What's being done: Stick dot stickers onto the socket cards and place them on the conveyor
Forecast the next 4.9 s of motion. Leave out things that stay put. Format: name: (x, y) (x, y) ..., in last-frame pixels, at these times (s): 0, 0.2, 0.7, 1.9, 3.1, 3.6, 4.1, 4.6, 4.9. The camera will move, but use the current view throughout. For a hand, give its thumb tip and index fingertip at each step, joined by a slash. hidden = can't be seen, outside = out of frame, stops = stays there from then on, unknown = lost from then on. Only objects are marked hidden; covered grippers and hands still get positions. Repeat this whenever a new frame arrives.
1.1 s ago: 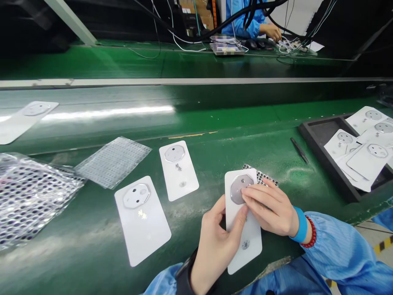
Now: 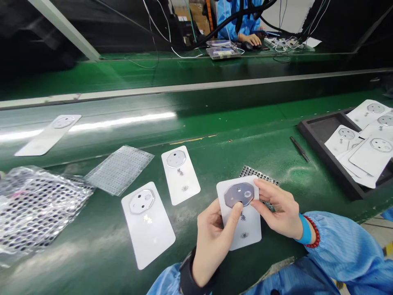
white socket card: (240, 213) (239, 215) (243, 218) (207, 212) (244, 217) (216, 199) (237, 226) (238, 225) (237, 230)
small clear sheet of black dot stickers: (260, 175) (260, 175) (260, 175) (254, 188) (249, 184) (253, 183) (253, 174) stops
left hand: (242, 204)/(243, 199) (241, 207)/(244, 208) (242, 213)/(244, 223) (203, 192)/(201, 194) (240, 199)/(244, 215) (209, 189)/(190, 175) (237, 211)/(238, 211) (234, 215)/(239, 206) (231, 215)/(235, 217)
right hand: (253, 203)/(255, 183) (254, 206)/(257, 183) (248, 214)/(245, 201) (247, 203)/(242, 197) (246, 202)/(239, 203) (258, 176)/(255, 182) (239, 199)/(228, 207) (243, 208)/(229, 209) (244, 212)/(230, 210)

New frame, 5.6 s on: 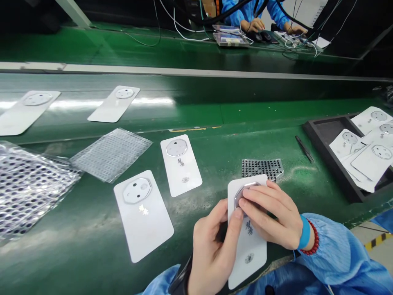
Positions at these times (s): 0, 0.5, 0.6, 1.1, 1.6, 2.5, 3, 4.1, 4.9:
white socket card: (247, 230) (246, 232) (246, 233) (245, 233) (247, 231) (250, 229) (250, 225) (249, 233) (255, 238)
left hand: (240, 212)/(248, 211) (238, 209)/(240, 225) (237, 209)/(237, 229) (237, 213)/(236, 232) (239, 217)/(239, 236) (246, 214)/(245, 233) (247, 211)/(247, 228) (245, 215)/(245, 236) (239, 206)/(240, 225)
right hand: (256, 214)/(239, 206) (253, 213)/(240, 204) (253, 215)/(239, 206) (257, 213)/(242, 208) (251, 210)/(250, 180) (250, 207)/(247, 182) (250, 206)/(247, 180) (249, 210)/(247, 187) (253, 203)/(248, 169)

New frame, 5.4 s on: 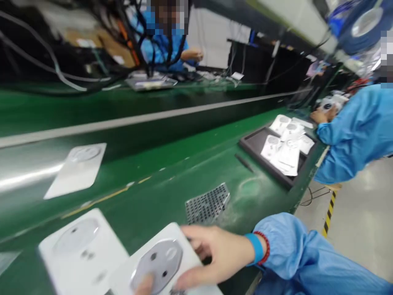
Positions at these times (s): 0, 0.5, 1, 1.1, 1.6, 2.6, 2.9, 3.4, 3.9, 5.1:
white socket card: (169, 275) (293, 154) (298, 155) stops
white socket card: (77, 170) (77, 170) (77, 170) (77, 170) (77, 170) (77, 170) (77, 170) (77, 170) (77, 170) (177, 149)
small clear sheet of black dot stickers: (207, 206) (207, 206) (203, 216) (197, 216) (202, 233) (196, 224) (199, 199) (197, 246) (201, 243) (213, 223)
right hand: outside/(162, 247) (291, 145)/(292, 144) (209, 217)/(203, 204) (208, 215)/(200, 209) (222, 211)/(207, 215) (211, 189)/(209, 194) (215, 223)/(209, 223) (202, 238)/(198, 242) (206, 245)/(200, 249) (232, 180)/(230, 187)

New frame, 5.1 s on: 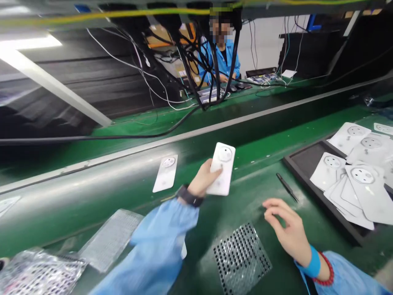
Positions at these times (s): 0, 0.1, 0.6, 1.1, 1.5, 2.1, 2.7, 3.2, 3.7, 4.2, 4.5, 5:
white socket card: (221, 169) (236, 225) outside outside outside (197, 289) outside outside outside outside (206, 290) outside
small clear sheet of black dot stickers: (241, 258) (241, 258) (241, 258) (241, 258) (241, 258) (241, 258) (238, 254) (232, 258) (235, 258) (231, 254) (237, 265) (283, 274)
left hand: (225, 167)/(222, 162) (240, 213)/(235, 197) (246, 270)/(243, 249) (238, 268)/(236, 250) (238, 262)/(238, 258) (209, 248)/(203, 237) (222, 258)/(232, 268) (226, 256)/(232, 268) (228, 262)/(229, 273) (214, 258)/(212, 238) (212, 263)/(205, 239) (218, 279)/(222, 258)
right hand: (267, 213)/(265, 221) (264, 215)/(262, 223) (245, 248)/(241, 255) (248, 263)/(237, 258) (249, 268)/(236, 268) (251, 248)/(241, 234) (253, 253)/(245, 248) (228, 268)/(226, 270) (226, 266)/(224, 267) (236, 255)/(234, 267) (225, 253)/(221, 262) (216, 268)/(207, 277)

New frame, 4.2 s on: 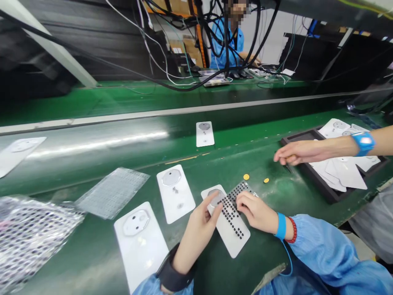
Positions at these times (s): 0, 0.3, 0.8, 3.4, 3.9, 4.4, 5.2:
white socket card: (225, 221) (227, 213) (235, 224) (273, 185) (321, 188) (324, 152) (324, 152)
small clear sheet of black dot stickers: (235, 208) (242, 212) (298, 223) stops
small yellow disc: hidden hidden hidden (258, 179) hidden hidden (272, 169)
left hand: (225, 203)/(220, 193) (225, 203)/(215, 192) (232, 212)/(232, 202) (275, 160)/(257, 157) (327, 162)/(317, 165) (309, 143)/(304, 141) (272, 167)/(269, 167)
right hand: (241, 205)/(240, 213) (238, 194)/(235, 200) (231, 203)/(225, 208) (256, 180)/(256, 178) unknown

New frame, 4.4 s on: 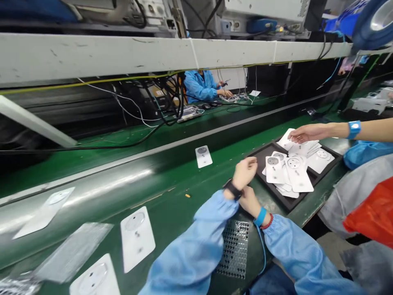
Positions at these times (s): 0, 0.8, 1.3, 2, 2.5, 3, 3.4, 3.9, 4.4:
small yellow disc: hidden (218, 196) (218, 193) (221, 205) (206, 231) (199, 241) (193, 280) (184, 281) (192, 291)
left hand: (257, 161)/(255, 159) (218, 194)/(220, 193) (217, 195)/(219, 192) (220, 206)/(220, 204) (202, 234)/(210, 221) (185, 246)/(204, 235) (188, 291)/(203, 270) (190, 286)/(183, 268) (193, 294)/(195, 284)
right hand: (228, 189)/(229, 183) (224, 200)/(221, 201) (225, 206)/(220, 196) (224, 224)/(219, 207) (207, 282)/(203, 232) outside/(196, 247) (214, 222)/(223, 219) (221, 279)/(175, 292) (195, 287)/(191, 290)

